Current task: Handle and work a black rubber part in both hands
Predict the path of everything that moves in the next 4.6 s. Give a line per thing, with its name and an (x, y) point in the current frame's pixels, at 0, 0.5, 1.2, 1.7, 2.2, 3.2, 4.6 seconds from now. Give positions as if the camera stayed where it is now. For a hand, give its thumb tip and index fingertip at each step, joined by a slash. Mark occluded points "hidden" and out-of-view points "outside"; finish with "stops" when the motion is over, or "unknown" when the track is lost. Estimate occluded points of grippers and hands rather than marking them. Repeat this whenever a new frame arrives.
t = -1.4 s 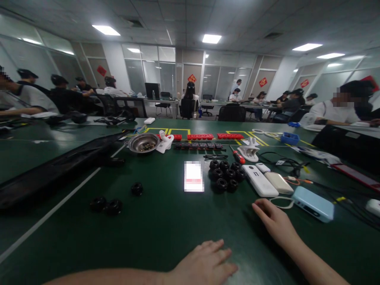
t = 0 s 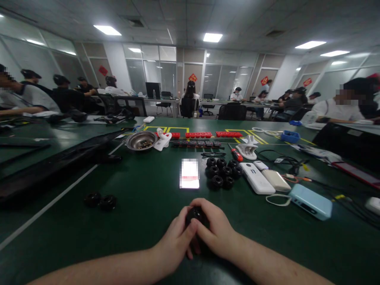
black rubber wheel: (196, 217) (193, 210) (190, 214) (189, 210) stops
left hand: (197, 220)/(202, 216) (185, 200)/(191, 209) (183, 200)/(188, 207) (183, 198)/(187, 208) (186, 198)/(191, 204) (187, 198)/(193, 210) (193, 206)/(194, 208)
right hand: (195, 219)/(192, 209) (190, 215)/(189, 207) (190, 220)/(186, 204) (194, 218)/(188, 201) (193, 216)/(193, 202) (192, 220)/(191, 203) (196, 209)/(199, 211)

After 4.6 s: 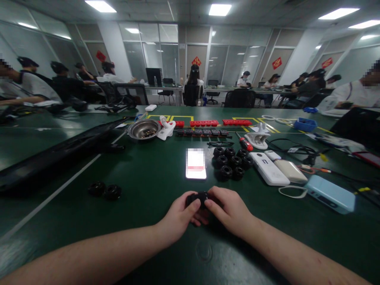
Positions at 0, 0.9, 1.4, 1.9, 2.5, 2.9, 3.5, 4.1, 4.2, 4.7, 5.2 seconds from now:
left hand: (202, 198)/(203, 199) (202, 199)/(201, 194) (204, 204)/(202, 193) (206, 206)/(203, 194) (202, 198)/(200, 195) (201, 199)/(197, 194) (201, 201)/(198, 193) (199, 195)/(198, 194) (200, 197)/(198, 194) stops
right hand: (205, 201)/(208, 203) (206, 196)/(211, 204) (205, 198)/(210, 205) (207, 194)/(210, 203) (204, 202)/(204, 197) (205, 198)/(209, 207) (203, 203)/(202, 199) (204, 207)/(198, 193) (203, 207)/(200, 193) stops

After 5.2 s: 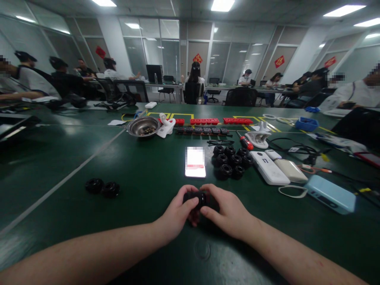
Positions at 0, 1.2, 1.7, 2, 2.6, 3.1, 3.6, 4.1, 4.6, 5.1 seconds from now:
right hand: (201, 207)/(200, 194) (201, 209)/(199, 197) (202, 207)/(199, 194) (201, 202)/(204, 204) (200, 202)/(203, 203) (200, 204)/(202, 202) stops

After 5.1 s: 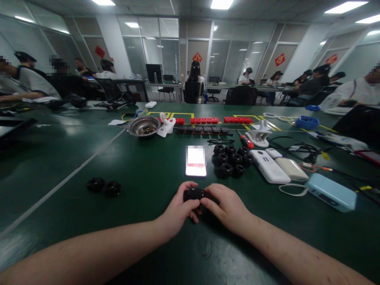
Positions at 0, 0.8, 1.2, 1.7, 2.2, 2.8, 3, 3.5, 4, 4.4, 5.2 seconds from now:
left hand: (198, 197)/(196, 187) (196, 190)/(196, 188) (197, 191)/(197, 190) (199, 194)/(197, 190) (195, 190)/(195, 189) (198, 195)/(196, 190) (198, 193)/(197, 190) (197, 191)/(196, 189) (194, 186)/(195, 188) (197, 194)/(193, 186) (195, 191)/(194, 189)
right hand: (202, 200)/(203, 198) (203, 203)/(200, 192) (201, 206)/(198, 192) (201, 204)/(200, 192) (201, 206)/(198, 192) (203, 202)/(204, 197) (201, 206)/(202, 197) (202, 205)/(201, 196) (201, 206)/(200, 196) (202, 202)/(204, 201) (203, 208)/(199, 192)

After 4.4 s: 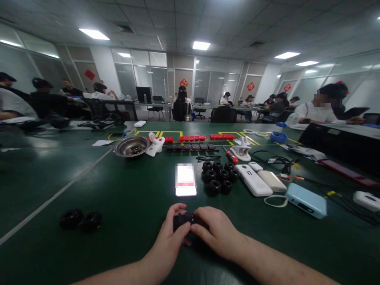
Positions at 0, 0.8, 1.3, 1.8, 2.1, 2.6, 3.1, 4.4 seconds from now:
right hand: (193, 225)/(195, 223) (194, 231)/(189, 214) (194, 226)/(192, 213) (192, 231)/(190, 214) (192, 233)/(186, 216) (192, 232)/(186, 215) (191, 232)/(187, 216) (191, 226)/(189, 215)

